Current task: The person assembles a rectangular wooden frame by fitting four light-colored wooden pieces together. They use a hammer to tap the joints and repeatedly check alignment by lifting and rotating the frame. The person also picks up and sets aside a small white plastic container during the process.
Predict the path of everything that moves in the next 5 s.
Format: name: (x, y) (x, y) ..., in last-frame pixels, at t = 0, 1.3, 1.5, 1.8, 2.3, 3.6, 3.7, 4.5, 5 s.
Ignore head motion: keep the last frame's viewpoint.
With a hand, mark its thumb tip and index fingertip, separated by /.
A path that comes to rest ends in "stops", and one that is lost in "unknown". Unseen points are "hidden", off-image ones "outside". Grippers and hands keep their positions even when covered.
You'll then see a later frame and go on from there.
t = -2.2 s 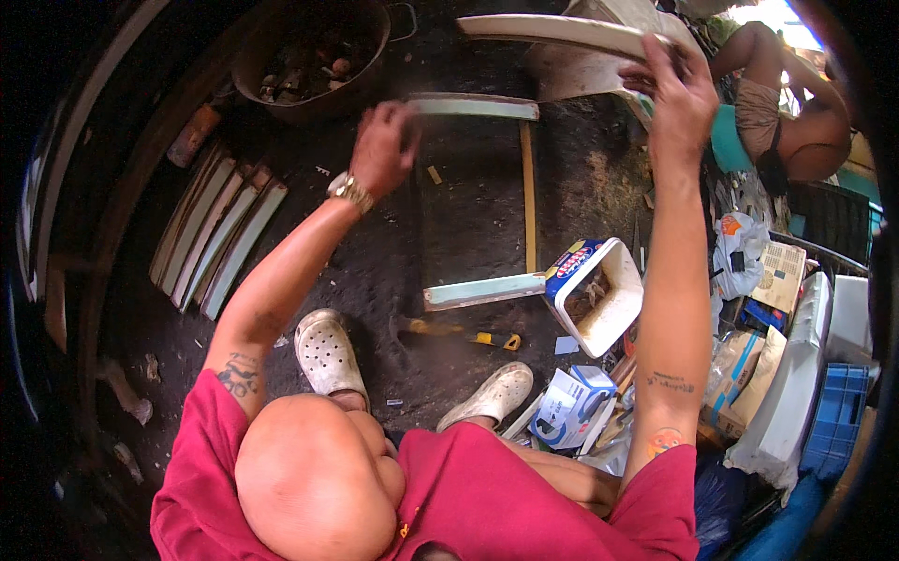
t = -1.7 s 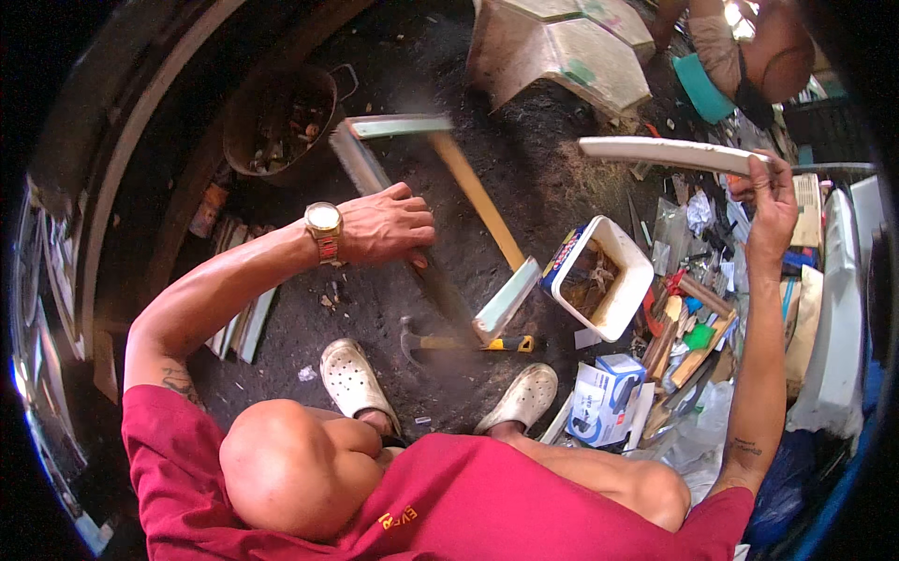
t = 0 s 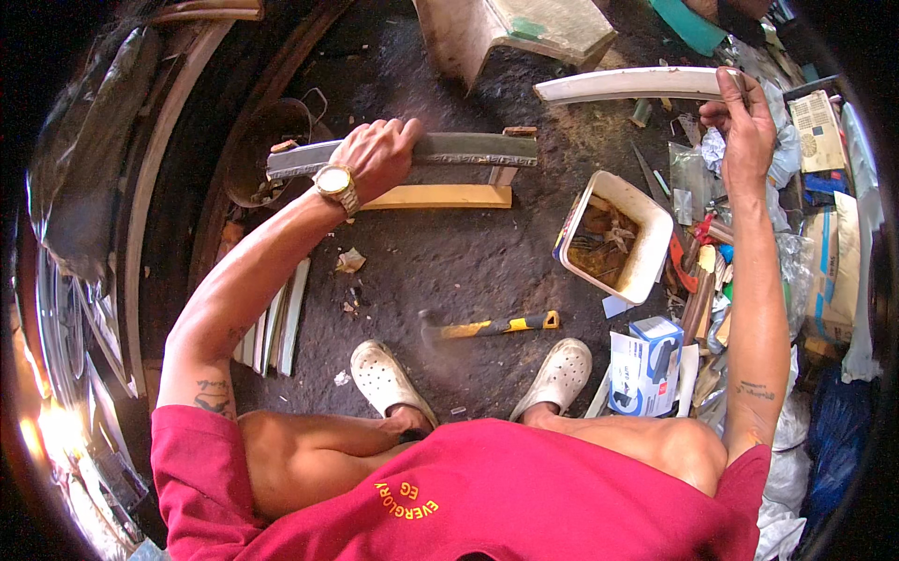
rectangular wooden frame: (414, 168) (430, 198) (434, 204) (434, 204) (431, 205) (429, 223) (430, 222) (419, 210) (432, 228)
white wooden slat: (639, 84) (639, 128) (635, 140) (634, 151) (633, 148) (627, 148) (627, 147) (647, 126) (637, 154)
left hand: (401, 139)/(404, 135) (454, 271)/(449, 245) (458, 252)/(442, 226) (382, 149)/(378, 133) (413, 165)/(415, 143) (412, 200)/(416, 184) (413, 201)/(416, 186) (410, 165)/(415, 148) (443, 189)/(434, 172)
right hand: (720, 76)/(717, 72) (695, 107)/(694, 104) (684, 119)/(684, 114) (676, 129)/(676, 126) (671, 125)/(671, 121) (663, 121)/(662, 117) (663, 121)/(662, 117) (686, 110)/(685, 106) (675, 138)/(675, 133)

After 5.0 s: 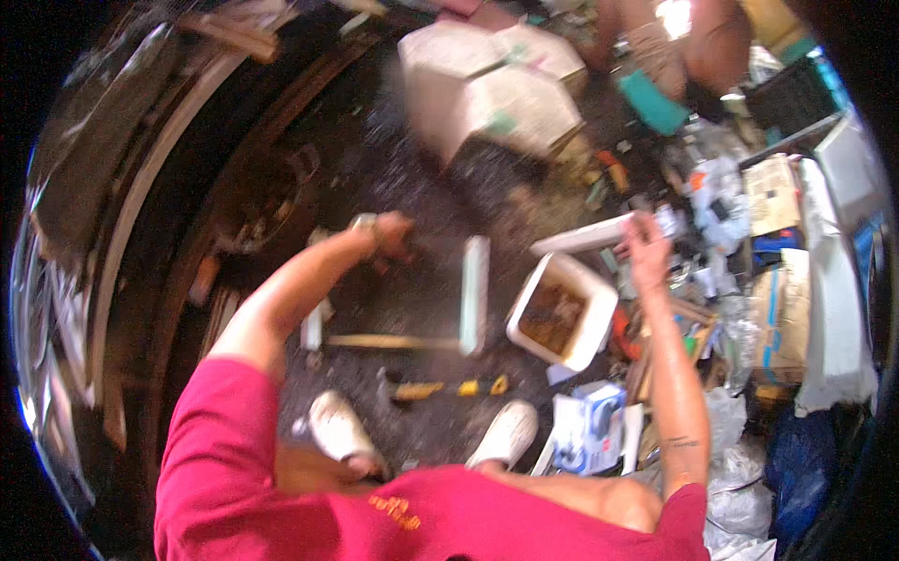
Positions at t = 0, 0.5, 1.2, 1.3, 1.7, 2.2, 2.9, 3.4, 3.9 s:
rectangular wooden frame: (398, 295) (384, 278) (384, 278) (384, 278) (398, 267) (421, 275) (419, 274) (419, 267) (422, 266)
white wooden slat: (587, 237) (594, 233) (599, 224) (597, 226) (580, 192) (426, 256) (428, 269) stops
left hand: (409, 258)/(401, 241) (376, 340)/(390, 315) (386, 325)/(387, 301) (365, 316)/(358, 293) (331, 309)/(329, 311) (325, 280)/(330, 283) (362, 288)/(365, 289) (364, 288)/(367, 294) (365, 279)/(364, 281)
right hand: (622, 223)/(624, 217) (622, 223)/(636, 213) (637, 203)/(646, 196) (638, 204)/(644, 196) (651, 163)/(651, 151) (493, 228)/(497, 223) (496, 248)/(506, 236) stops

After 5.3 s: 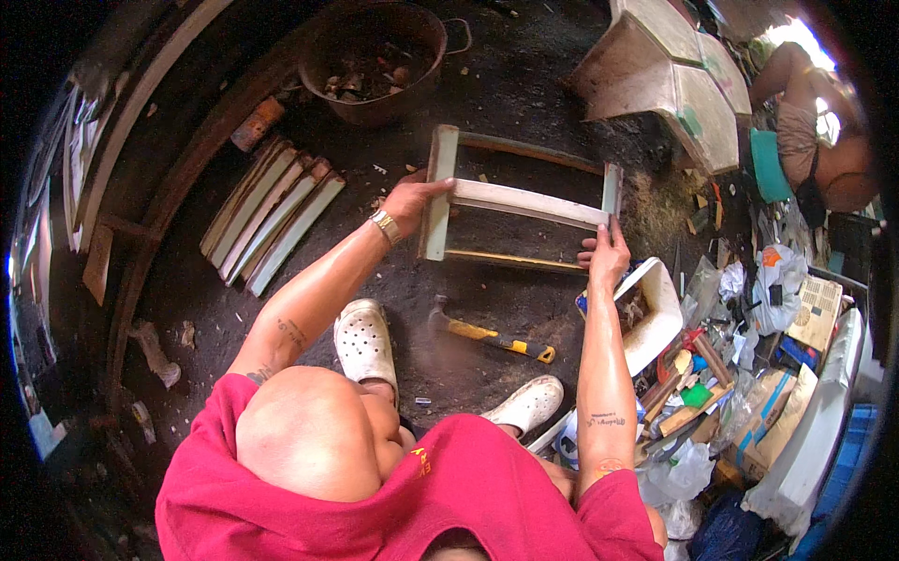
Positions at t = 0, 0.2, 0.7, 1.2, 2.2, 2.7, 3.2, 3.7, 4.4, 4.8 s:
white wooden slat: (531, 203) (532, 203) (534, 202) (534, 202) (528, 205) (527, 202) (524, 204) (529, 206) (678, 116) (665, 153)
left hand: (452, 182)/(451, 185) (458, 181)/(454, 184) (463, 182)/(461, 187) (459, 186)/(453, 183) (451, 189)/(445, 186) (448, 188)/(442, 184) (444, 186)/(436, 184) (454, 186)/(448, 189) (437, 179)/(448, 182) (433, 183)/(435, 179)
right hand: (602, 226)/(612, 215) (604, 227)/(614, 216) (606, 227)/(615, 215) (597, 228)/(616, 209) (522, 219)/(527, 178) (516, 209)/(515, 180) (505, 207)/(511, 194) (526, 209)/(521, 190) (651, 138)/(688, 131) (634, 172)/(660, 168)

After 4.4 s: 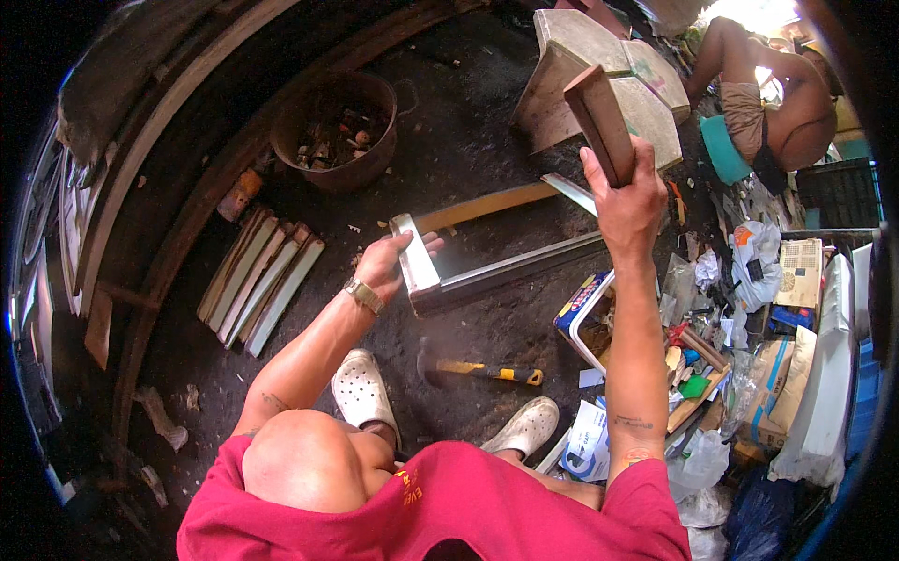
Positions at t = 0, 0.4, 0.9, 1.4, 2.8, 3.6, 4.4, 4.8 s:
rectangular wooden frame: (499, 245) (484, 250) (462, 185) (461, 258) (464, 242) stops
white wooden slat: (604, 129) (603, 166) (675, 222) (641, 226) (514, 308) (539, 302) (476, 241) (473, 241)
left hand: (406, 231)/(417, 232) (403, 235)/(405, 231) (370, 204)/(374, 198) (398, 324)/(420, 312) (428, 188)/(440, 176) (463, 285)/(464, 228) (453, 252)/(439, 172) (438, 206)/(439, 168)
right hand: (584, 156)/(616, 140) (577, 191)/(602, 181) (652, 202)/(668, 203) (615, 208)/(634, 203) (514, 275)/(529, 279) (535, 277)/(556, 279) (471, 230)/(493, 210) (518, 294)/(512, 268)

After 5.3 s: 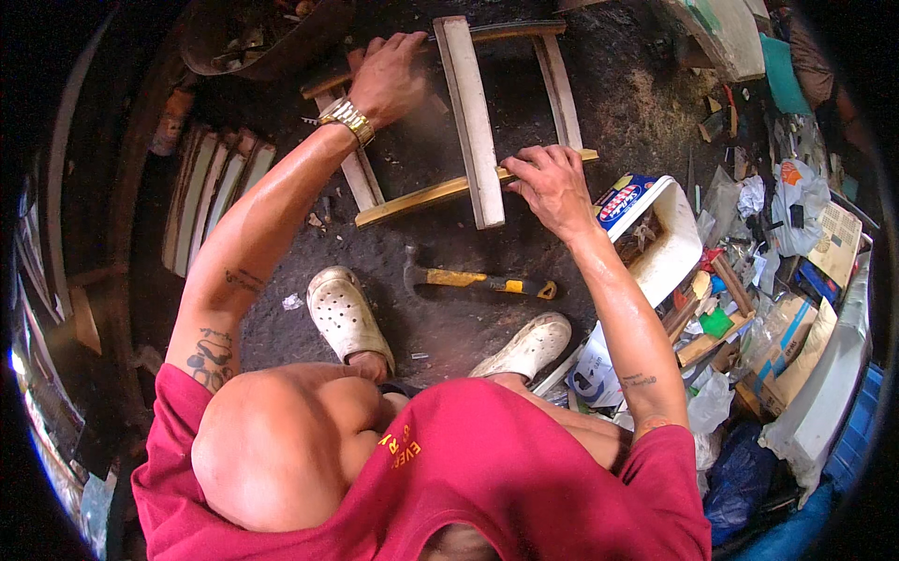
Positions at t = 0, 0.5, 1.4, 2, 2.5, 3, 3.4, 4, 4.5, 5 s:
rectangular wooden frame: (449, 119) (455, 117) (455, 116) (580, 83) (596, 66) (588, 45) (594, 45) (596, 50) (622, 38) (622, 60)
white wooden slat: (469, 121) (469, 121) (633, 88) (756, 207) (775, 145) (766, 132) (802, 77) outside (662, 11) (681, 41)
left hand: (420, 74)/(423, 30) (422, 83)/(420, 27) (509, 52)/(509, 10) outside (472, 14)/outside outside outside outside outside outside
right hand: (516, 185)/(510, 163) (519, 186)/(509, 161) (635, 151)/(651, 97) (740, 221)/(724, 196) (764, 149)/(737, 120) (756, 147)/(729, 123) (792, 162)/(797, 76) (693, 84)/outside (682, 90)/outside (669, 76)/outside

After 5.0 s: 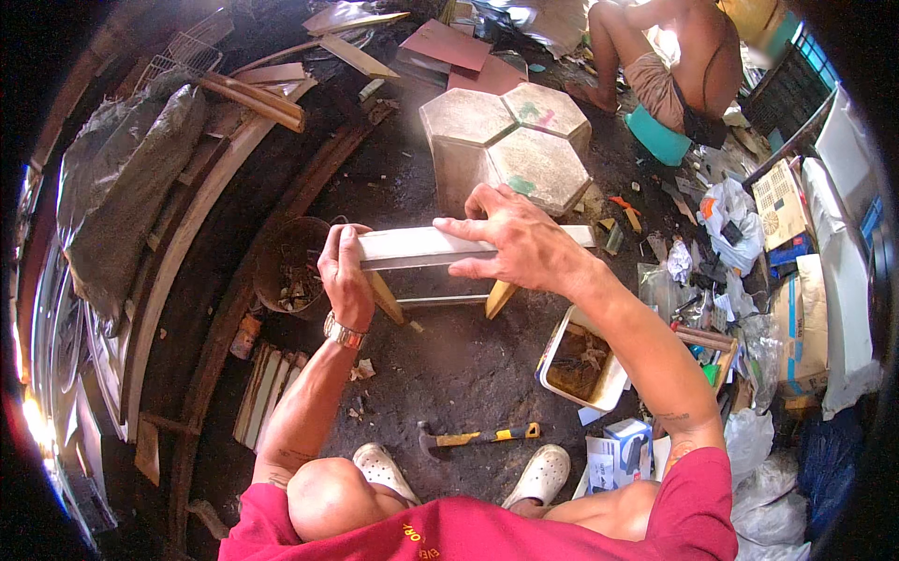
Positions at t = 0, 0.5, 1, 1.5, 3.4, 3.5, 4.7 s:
rectangular wooden frame: (442, 276) (447, 278) (446, 299) (449, 321) (446, 388) (447, 389) (430, 271)
white wooden slat: (471, 244) (480, 237) (472, 287) (466, 373) (459, 475) (460, 475) (439, 364)
left hand: (347, 230)/(368, 234) (348, 225)/(367, 228) (341, 261)/(359, 258) (327, 350)/(349, 338) (398, 491)/(394, 430) (398, 491)/(397, 432) (357, 402)/(340, 336)
right hand: (459, 271)/(444, 225) (525, 210)/(521, 186) (538, 296)/(519, 270) (536, 379)/(515, 338) (529, 482)/(503, 445) (530, 480)/(505, 443) (542, 363)/(499, 306)

